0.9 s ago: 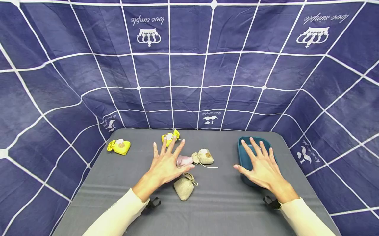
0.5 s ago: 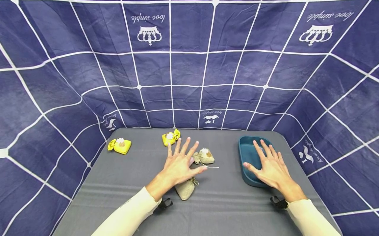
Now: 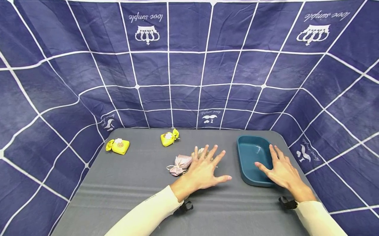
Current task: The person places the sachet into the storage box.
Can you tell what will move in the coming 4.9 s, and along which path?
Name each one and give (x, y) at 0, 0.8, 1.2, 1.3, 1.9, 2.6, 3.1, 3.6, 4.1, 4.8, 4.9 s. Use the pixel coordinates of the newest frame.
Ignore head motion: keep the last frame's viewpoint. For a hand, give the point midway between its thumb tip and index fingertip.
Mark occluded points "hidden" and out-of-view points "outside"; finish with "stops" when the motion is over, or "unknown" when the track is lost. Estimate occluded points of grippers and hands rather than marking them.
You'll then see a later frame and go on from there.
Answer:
teal storage box: (256, 161) (254, 160) (246, 160) (243, 159) (231, 160) stops
left hand: (227, 166) (242, 182) (233, 181) (230, 182) (216, 180) (199, 176) (187, 181) (186, 186) (187, 184) stops
right hand: (264, 155) (264, 161) (256, 165) (254, 166) (241, 167) stops

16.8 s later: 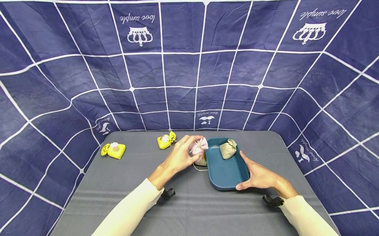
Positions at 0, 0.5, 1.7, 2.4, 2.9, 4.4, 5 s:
pink sachet: (198, 147) (205, 144) (215, 141) (219, 143) (218, 149) stops
left hand: (199, 147) (207, 144) (217, 139) (220, 141) (218, 144) (197, 155) (199, 158)

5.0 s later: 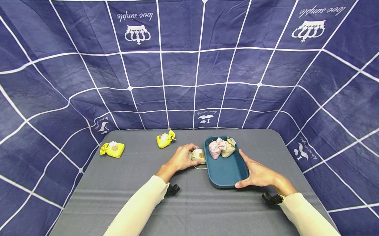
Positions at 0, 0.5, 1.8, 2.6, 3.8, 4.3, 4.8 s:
beige sachet with flower: (197, 155) (194, 156) (195, 156) (194, 154) (206, 152) (217, 152) (227, 151)
left hand: (198, 157) (193, 157) (196, 153) (194, 152) (208, 151) (219, 149) (229, 148)

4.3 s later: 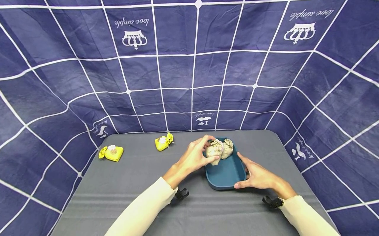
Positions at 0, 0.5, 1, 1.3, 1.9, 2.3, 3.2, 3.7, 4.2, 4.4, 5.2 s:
beige sachet with flower: (214, 153) (224, 152) (231, 152) (231, 153) (232, 157) (232, 162) stops
left hand: (216, 150) (226, 148) (233, 149) (234, 152) (234, 155) (235, 156) (218, 151) (202, 146) (185, 144) (181, 144) (168, 142)

